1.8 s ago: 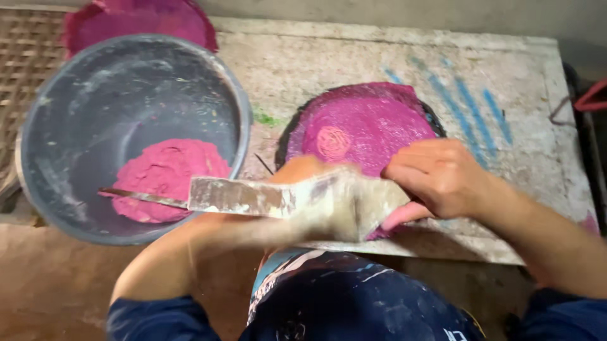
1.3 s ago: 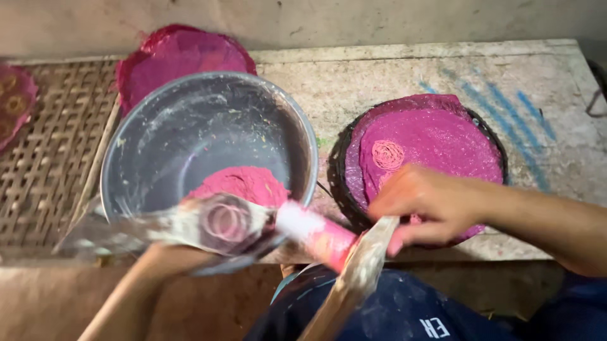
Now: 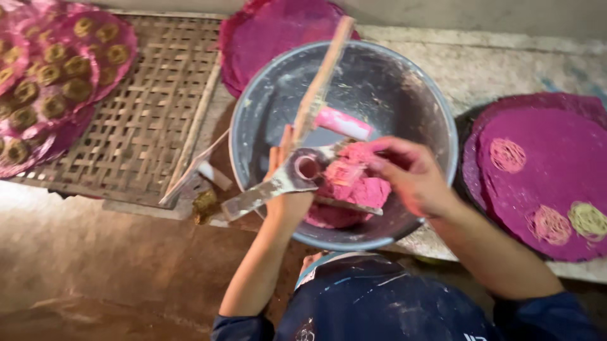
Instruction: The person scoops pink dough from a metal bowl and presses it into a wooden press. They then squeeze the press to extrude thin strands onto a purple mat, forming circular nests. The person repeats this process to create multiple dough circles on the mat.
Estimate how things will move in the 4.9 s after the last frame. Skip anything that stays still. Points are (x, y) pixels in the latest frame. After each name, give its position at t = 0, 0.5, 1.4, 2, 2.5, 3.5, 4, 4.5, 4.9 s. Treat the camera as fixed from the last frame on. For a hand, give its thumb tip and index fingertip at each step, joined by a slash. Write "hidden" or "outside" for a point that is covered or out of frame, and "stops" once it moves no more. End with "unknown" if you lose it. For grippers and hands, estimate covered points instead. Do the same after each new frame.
wooden dough press: (305, 156) (270, 146) (265, 144) (327, 154) (328, 148) (294, 119) (278, 99) (487, 200) outside
flat metal spatula: (346, 205) (319, 201) (339, 177) (355, 156) (380, 157) (348, 173) (350, 189) (344, 191) (344, 191)
lump of pink dough: (351, 189) (351, 189) (328, 187) (340, 205) (340, 205) (328, 190) (326, 179) stops
pink dough strand nest: (347, 174) (273, 156) (268, 155) hidden hidden hidden hidden hidden hidden
left hand: (323, 165)/(292, 128) (288, 157)/(264, 131) (283, 156)/(255, 128) (341, 177)/(331, 140) (337, 173)/(326, 137) (301, 134)/(285, 101) (298, 123)/(269, 87) (456, 228)/(469, 208) outside
right hand: (377, 163)/(367, 154) (345, 212)/(339, 192) (359, 220)/(344, 210) (386, 168)/(375, 159) (369, 171)/(368, 164) (358, 191)/(349, 165) (359, 203)/(346, 180) outside/(573, 99) outside

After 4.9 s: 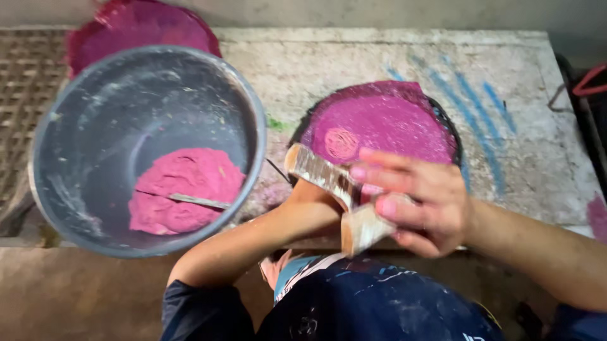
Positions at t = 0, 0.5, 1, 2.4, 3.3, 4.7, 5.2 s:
wooden dough press: (353, 194) (398, 151) (382, 154) (386, 138) (429, 126) (387, 146) (469, 131)
round tray with purple mat: (377, 142) (377, 142) (377, 142) (377, 142) (376, 156) (375, 138) (373, 145)
left hand: (375, 208)/(382, 182) (347, 162)/(370, 89) (307, 118)/(317, 117) (318, 103)/(337, 98) (358, 162)/(357, 163) (318, 132)/(325, 114) (340, 220)/(344, 199)
right hand: (390, 221)/(379, 191) (456, 170)/(425, 200) (412, 162)/(414, 196) (416, 146)/(419, 176) (471, 141)/(433, 155) (428, 158)/(410, 184) (515, 159)/(455, 161)

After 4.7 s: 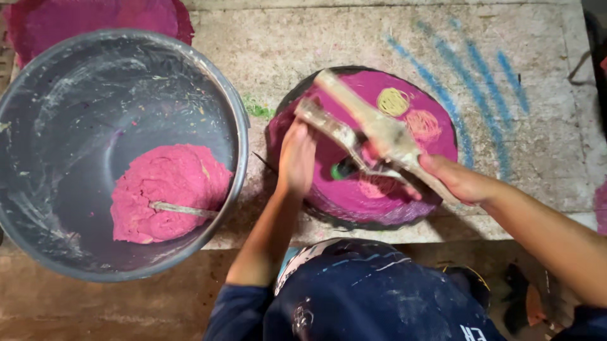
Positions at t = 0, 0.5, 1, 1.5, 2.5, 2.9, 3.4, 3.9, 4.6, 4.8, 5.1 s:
wooden dough press: (379, 144) (476, 130) (544, 164) (459, 155) (355, 147) (361, 139) (365, 131) (374, 126) (343, 123) (336, 114) (346, 109)
round tray with purple mat: (365, 147) (362, 140) (386, 116) (373, 157) stops
left hand: (298, 132)/(306, 106) (329, 216)/(333, 192) (334, 168)/(342, 158) (290, 179)/(265, 152) (279, 104)/(298, 113) (282, 96)/(304, 105) (289, 92)/(313, 94) (322, 168)/(325, 152) (281, 74)/(291, 87) (279, 72)/(285, 84) (278, 69)/(285, 83)
right hand: (426, 157)/(405, 182) (530, 171)/(457, 162) (590, 218)/(493, 191) (506, 189)/(452, 187) (389, 158)/(397, 185) (397, 152)/(402, 175) (399, 144)/(403, 161) (405, 145)/(404, 160) (374, 125)/(376, 141) (370, 120)/(372, 126) (376, 112)/(386, 129)

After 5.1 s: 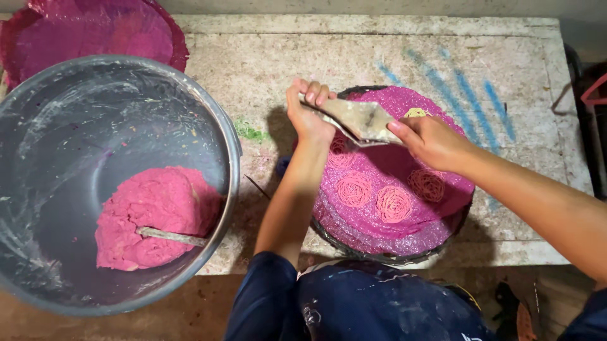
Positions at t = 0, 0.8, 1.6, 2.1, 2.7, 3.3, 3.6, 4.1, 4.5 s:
wooden dough press: (360, 121) (358, 108) (323, 144) (174, 334) (65, 216) outside outside outside (56, 221)
flat metal spatula: (171, 236) (171, 236) (171, 236) (171, 236) (171, 236) (157, 189) (140, 195) (136, 242) (108, 186)
lump of pink dough: (156, 217) (156, 217) (156, 217) (156, 217) (156, 217) (156, 217) (156, 240) (74, 276) outside
left hand: (293, 82)/(300, 95) (309, 87)/(333, 89) (328, 176)/(318, 141) outside/(196, 303) (60, 266)/(76, 237) (7, 241)/outside (5, 237)/outside outside (88, 234)/(43, 201)
right hand: (390, 124)/(400, 141) (392, 119)/(404, 134) (389, 184)/(377, 150) (211, 340)/(235, 296) (111, 174)/(74, 165) (132, 213)/(137, 201) (130, 218)/(138, 215) (132, 253)/(132, 243) (108, 213)/(114, 206)

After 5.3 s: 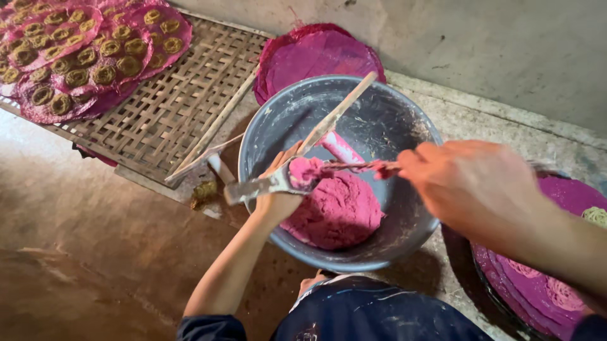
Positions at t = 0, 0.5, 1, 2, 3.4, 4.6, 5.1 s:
wooden dough press: (305, 163) (312, 166) (316, 152) (290, 124) outside outside outside
flat metal spatula: (375, 167) (366, 158) (368, 163) (345, 183) (392, 199) stops
left hand: (323, 175)/(319, 155) (318, 176)/(310, 134) (319, 170)/(307, 127) (293, 140)/(263, 105) outside (565, 162)/(581, 161) (574, 159)/(592, 158)
right hand: (405, 180)/(416, 177) (402, 173)/(398, 163) (346, 172)/(345, 165) (348, 189)/(336, 170) outside outside outside

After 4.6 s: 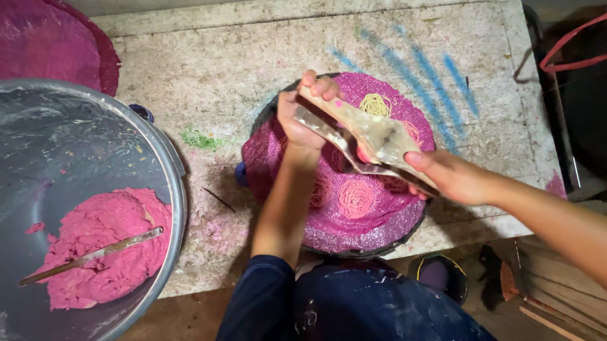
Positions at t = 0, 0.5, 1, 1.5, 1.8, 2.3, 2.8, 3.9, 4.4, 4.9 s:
wooden dough press: (372, 142) (383, 135) (375, 118) (380, 119) (371, 109) (356, 96) (359, 85) (409, 64) (445, 101) (461, 139)
round tray with purple mat: (341, 166) (341, 166) (341, 166) (341, 166) (341, 166) (341, 166) (341, 166) (352, 162) (365, 173) (366, 166)
left hand: (294, 92)/(308, 85) (301, 83)/(315, 77) (327, 105)/(340, 109) (318, 113)/(330, 91) (281, 51)/(304, 59) (275, 49)/(291, 55) (281, 37)/(297, 44) (285, 103)/(278, 87) (278, 183)/(267, 159) (309, 201)/(296, 177)
right hand: (411, 154)/(413, 189) (422, 144)/(426, 180) (419, 133)/(422, 159) (422, 133)/(408, 161) (409, 111)/(407, 150) (390, 104)/(398, 130) (396, 97)/(395, 123) (444, 95)/(423, 110) (483, 135)/(434, 140) (489, 180)/(434, 155)

